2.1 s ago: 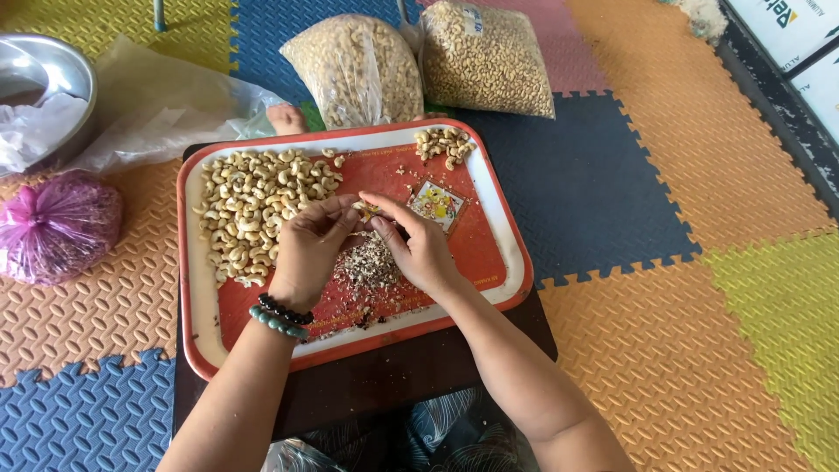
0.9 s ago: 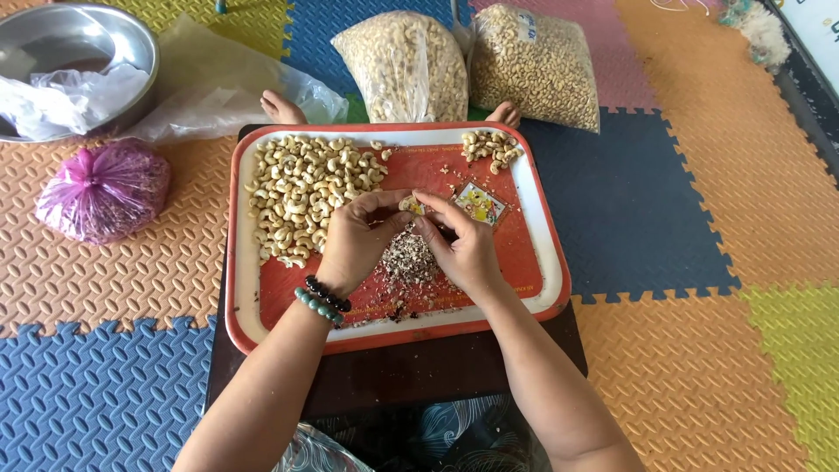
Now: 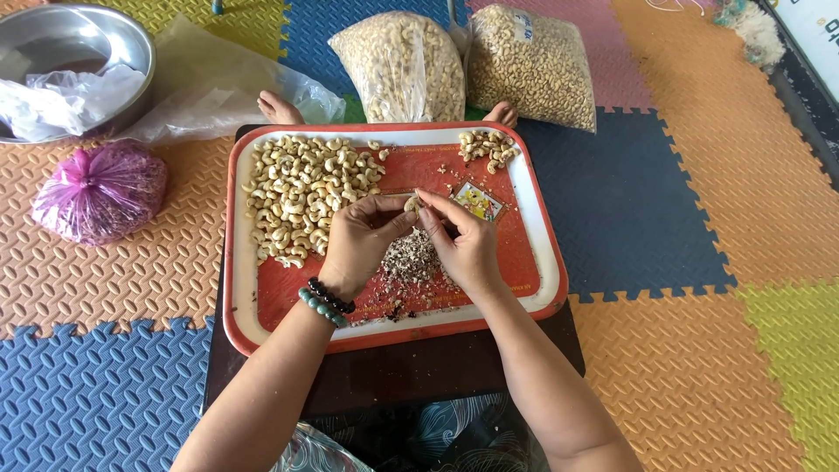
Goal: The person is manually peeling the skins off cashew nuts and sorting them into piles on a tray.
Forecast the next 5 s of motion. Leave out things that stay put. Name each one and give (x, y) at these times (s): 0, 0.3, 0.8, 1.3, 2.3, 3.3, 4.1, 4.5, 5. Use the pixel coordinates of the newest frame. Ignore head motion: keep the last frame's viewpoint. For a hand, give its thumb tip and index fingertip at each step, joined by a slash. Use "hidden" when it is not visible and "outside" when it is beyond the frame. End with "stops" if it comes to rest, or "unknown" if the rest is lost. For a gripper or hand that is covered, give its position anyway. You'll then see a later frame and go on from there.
cashew nut: (412, 203) (413, 204) (399, 203) (410, 207) (403, 214) stops
left hand: (411, 217)/(403, 206) (412, 216)/(405, 207) (392, 197)/(393, 188) (401, 212)/(399, 196) (401, 223)/(399, 201) (399, 223)/(397, 201) (395, 218)/(399, 202) (392, 219)/(399, 203) (388, 221)/(395, 209)
right hand: (424, 207)/(417, 191) (426, 204)/(419, 194) (417, 213)/(408, 199) (415, 220)/(407, 197) (421, 218)/(409, 207) (416, 219)/(407, 207) (418, 217)/(409, 200) (415, 226)/(407, 207) (421, 224)/(408, 212)

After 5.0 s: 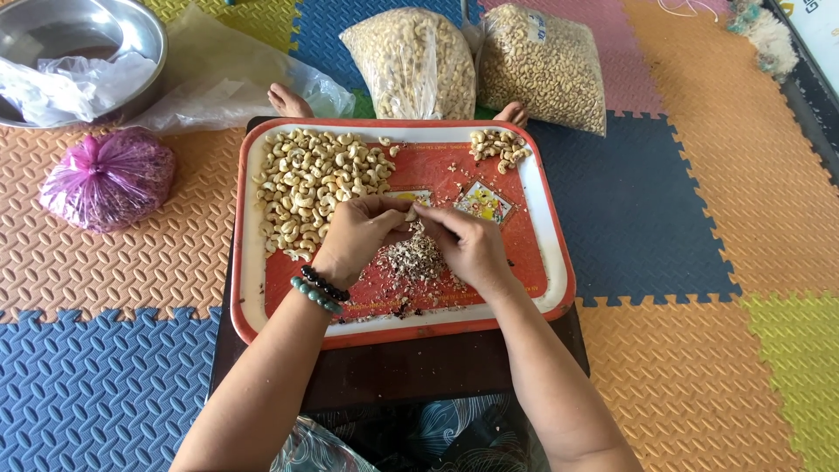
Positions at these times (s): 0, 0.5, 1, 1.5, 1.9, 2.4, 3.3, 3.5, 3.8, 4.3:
left hand: (397, 217)/(404, 205) (398, 219)/(404, 205) (402, 215)/(407, 200) (408, 208)/(412, 189) (416, 212)/(422, 196) (416, 215)/(423, 198) (412, 215)/(420, 201) (409, 206)/(410, 197) (402, 197)/(400, 194) (404, 196)/(409, 193)
right hand: (430, 221)/(417, 208) (426, 221)/(416, 207) (427, 215)/(420, 197) (427, 214)/(422, 190) (429, 214)/(422, 197) stops

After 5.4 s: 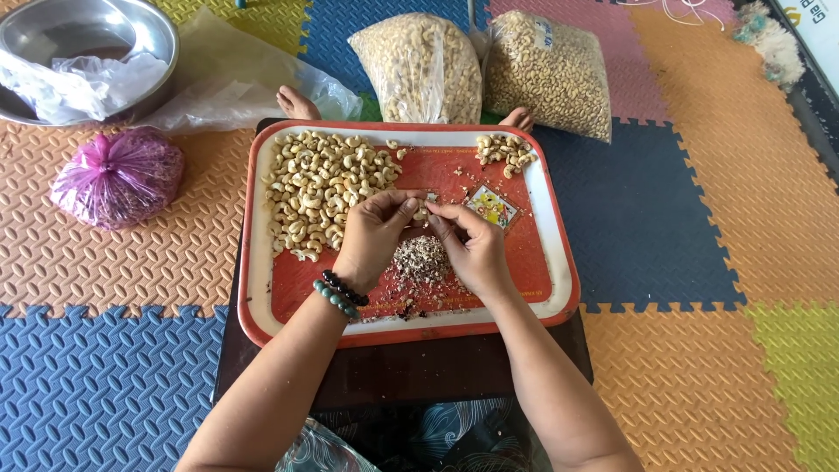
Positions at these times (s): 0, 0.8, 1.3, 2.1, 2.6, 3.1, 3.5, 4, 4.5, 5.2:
cashew nut: hidden hidden hidden hidden hidden hidden hidden hidden (460, 178) (419, 194)
small dark-handled peeling knife: (455, 229) (454, 231) (456, 225) (455, 228) (456, 231) (458, 228) (498, 197) (541, 163) (485, 181) (468, 221)
left hand: (412, 198)/(419, 195) (409, 198)/(418, 196) (421, 212)/(423, 185) (426, 217)/(428, 191) (423, 220)/(425, 195) (424, 219)/(423, 197) (427, 224)/(424, 200) (382, 193)/(382, 168) (411, 202)/(416, 188) (410, 200)/(414, 184)
right hand: (433, 212)/(426, 206) (431, 221)/(425, 205) (436, 215)/(433, 197) (433, 217)/(432, 199) (431, 222)/(434, 196) (433, 216)/(433, 195) (440, 215)/(434, 202) (532, 167)/(547, 140) (455, 179)/(467, 135) (446, 207)/(439, 182)

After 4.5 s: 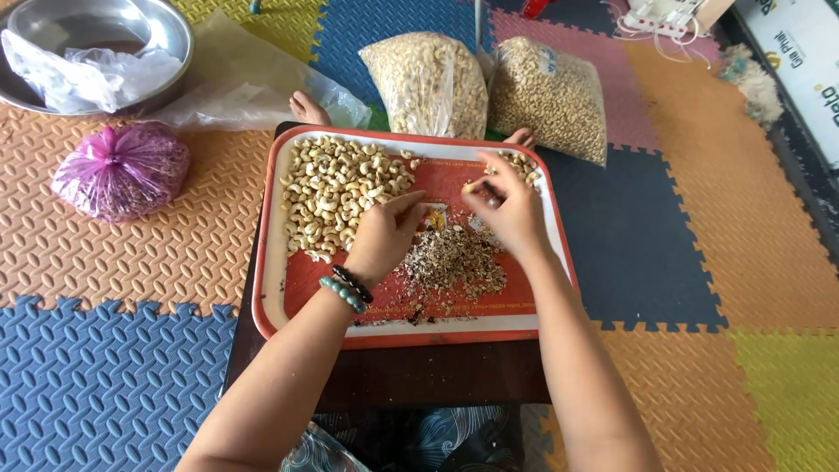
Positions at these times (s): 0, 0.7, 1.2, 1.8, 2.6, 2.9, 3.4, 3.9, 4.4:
cashew nut: (468, 189) (428, 203) (438, 207) (440, 212) (443, 210) (445, 210) (441, 209) stops
small dark-handled peeling knife: (492, 193) (477, 230) (469, 232) (468, 236) (468, 234) (470, 234) (473, 233) (476, 233) (470, 236)
left hand: (420, 210)/(423, 196) (420, 207)/(424, 193) (438, 218)/(434, 199) (431, 222)/(432, 204) (435, 220)/(435, 203) (438, 221)/(436, 207) (432, 212)/(434, 204) stops
right hand: (463, 190)/(476, 148) (456, 215)/(450, 191) (447, 223)/(447, 196) (447, 226)/(447, 199) (450, 221)/(447, 201) (453, 223)/(448, 207) (456, 217)/(449, 195) (457, 215)/(447, 203) (447, 219)/(443, 207)

